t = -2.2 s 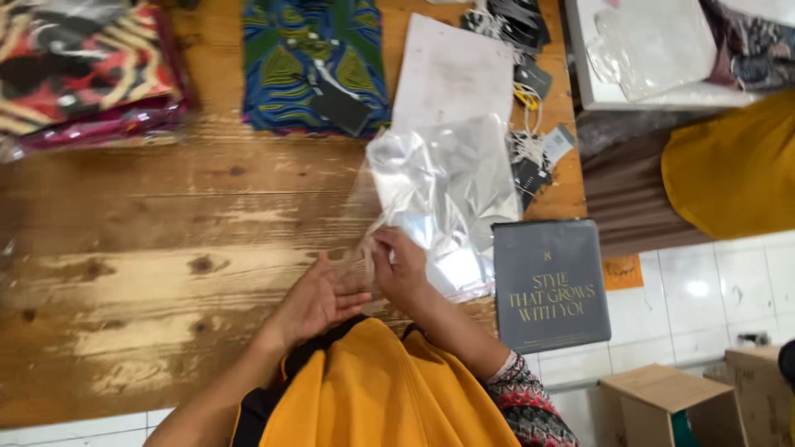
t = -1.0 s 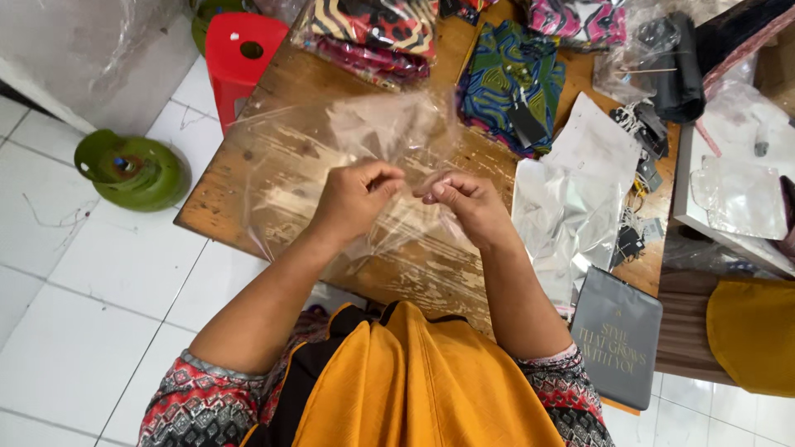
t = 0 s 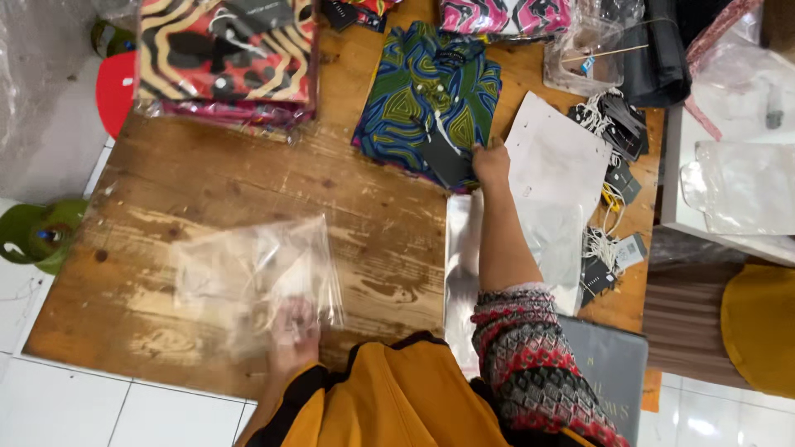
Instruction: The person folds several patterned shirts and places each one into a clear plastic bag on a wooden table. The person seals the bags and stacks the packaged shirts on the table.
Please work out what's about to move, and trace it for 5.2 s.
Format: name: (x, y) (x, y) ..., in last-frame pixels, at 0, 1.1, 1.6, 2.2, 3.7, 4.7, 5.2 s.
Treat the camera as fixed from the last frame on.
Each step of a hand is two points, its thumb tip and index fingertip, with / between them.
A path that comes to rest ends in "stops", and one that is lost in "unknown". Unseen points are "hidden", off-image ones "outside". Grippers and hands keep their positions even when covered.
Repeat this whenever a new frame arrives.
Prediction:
clear plastic bag: (258, 279) (264, 259) (264, 259) (264, 259) (256, 212) (301, 249) (313, 256)
green and blue patterned shirt: (429, 106) (432, 143) (430, 194) (412, 228) (523, 346) (505, 331) (494, 319)
left hand: (291, 304)/(297, 294) (379, 180)/(370, 176) (389, 211)/(385, 205) (401, 285)/(406, 241) (159, 157)/(158, 164) (332, 342)/(336, 312) (291, 277)/(309, 264)
right hand: (476, 140)/(488, 135) (496, 174)/(491, 171) (478, 201)/(477, 190) (403, 272)/(423, 232) (528, 351)/(531, 321) (511, 341)/(514, 310) (505, 334)/(510, 304)

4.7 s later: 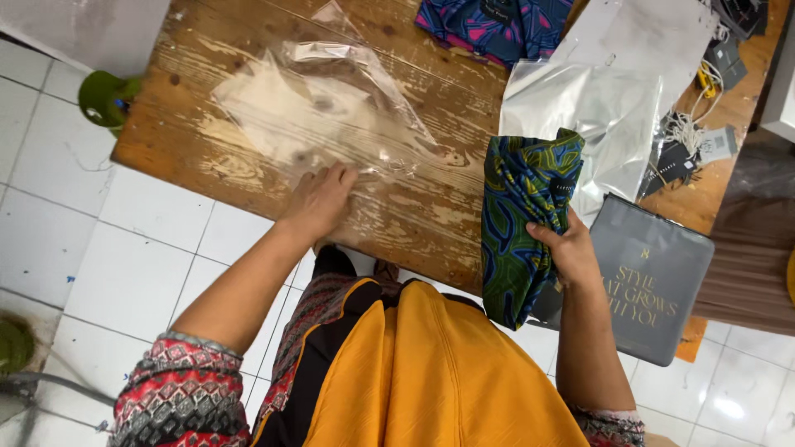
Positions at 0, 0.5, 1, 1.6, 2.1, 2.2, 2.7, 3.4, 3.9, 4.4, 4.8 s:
clear plastic bag: (325, 106) (334, 100) (288, 86) (298, 103) (291, 123) (317, 128) (301, 127) (336, 96) (345, 82) (393, 89) (397, 89)
green and blue patterned shirt: (525, 223) (516, 209) (498, 197) (464, 184) (336, 222) (324, 209) (343, 226) (403, 194) (427, 178) (406, 198) (415, 180)
left hand: (349, 207)/(355, 177) (312, 122)/(329, 108) (306, 105)/(329, 93) (338, 157)/(348, 141) (309, 138)/(322, 120) (303, 140)/(319, 116) (271, 94)/(304, 53) (302, 158)/(347, 101) (306, 139)/(364, 112) (325, 140)/(318, 118) (344, 163)/(338, 137)
right hand: (530, 229)/(538, 202) (523, 216)/(533, 190) (506, 209)/(518, 176) (487, 210)/(492, 162) (392, 211)/(362, 189) (372, 203)/(335, 181) (379, 218)/(348, 189) (429, 205)/(421, 141) (453, 195)/(464, 92) (429, 208)/(437, 167) (429, 194)/(450, 160)

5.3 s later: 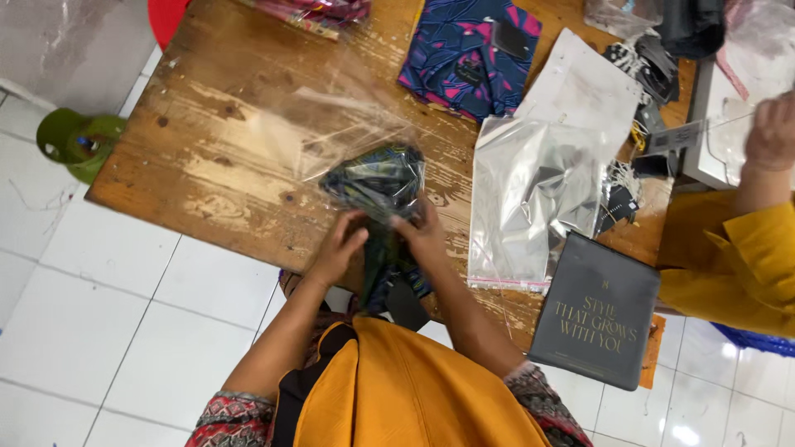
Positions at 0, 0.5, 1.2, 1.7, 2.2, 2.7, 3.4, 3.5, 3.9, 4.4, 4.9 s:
clear plastic bag: (354, 143) (354, 156) (368, 204) (405, 194) (369, 248) (384, 270) (333, 182) (325, 190) (338, 201) (361, 209) (358, 170)
green and blue patterned shirt: (383, 211) (367, 237) (367, 219) (405, 212) (370, 258) (384, 270) (333, 182) (325, 190) (338, 201) (359, 199) (356, 166)
left hand: (364, 230)/(361, 213) (333, 209)/(296, 183) (317, 292)/(310, 272) (296, 161)/(317, 160) (236, 168)/(251, 181) (323, 279)/(310, 234) (330, 261)/(324, 276) (334, 265)/(325, 272) (250, 237)/(244, 217) (257, 253)/(259, 228) (326, 278)/(329, 282)
right hand: (403, 217)/(418, 196) (419, 210)/(414, 200) (429, 295)/(445, 262) (518, 205)/(514, 198) (526, 266)/(517, 257) (514, 223)/(507, 213) (435, 180)/(444, 167) (420, 188)/(429, 183) (425, 170)/(432, 171) (471, 220)/(476, 211) (384, 271)/(376, 266)

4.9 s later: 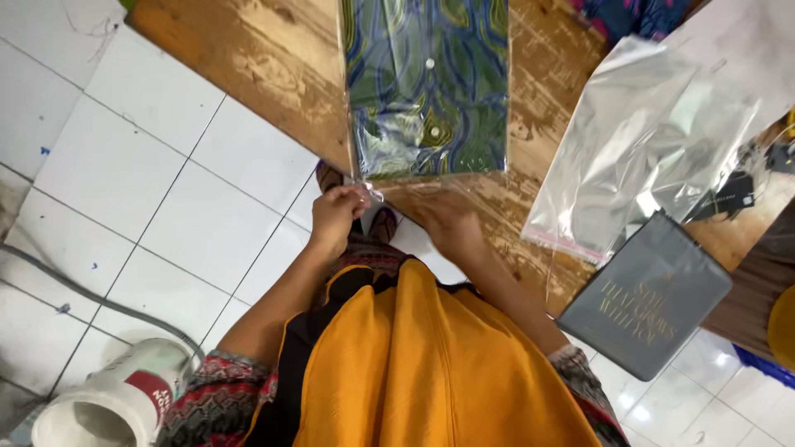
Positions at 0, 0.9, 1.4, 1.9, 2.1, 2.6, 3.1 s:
clear plastic bag: (427, 87) (419, 87) (419, 106) (402, 109) (401, 118) (422, 127) (421, 134)
green and blue patterned shirt: (427, 81) (419, 83) (420, 99) (403, 104) (401, 113) (422, 124) (421, 134)
thin adhesive backing strip: hidden hidden (437, 198) (451, 234) (681, 293) hidden hidden
left hand: (358, 198)/(359, 203) (358, 189)/(366, 195) (376, 201)/(382, 213) (343, 216)/(348, 220) (348, 230)/(342, 223) (386, 240)/(396, 231) (377, 239)/(385, 229)
right hand: (426, 211)/(419, 202) (373, 208)/(373, 205) (387, 227)/(391, 225) (567, 266)/(557, 263) (746, 267)/(750, 272) (572, 250)/(577, 240) (481, 235)/(481, 228)

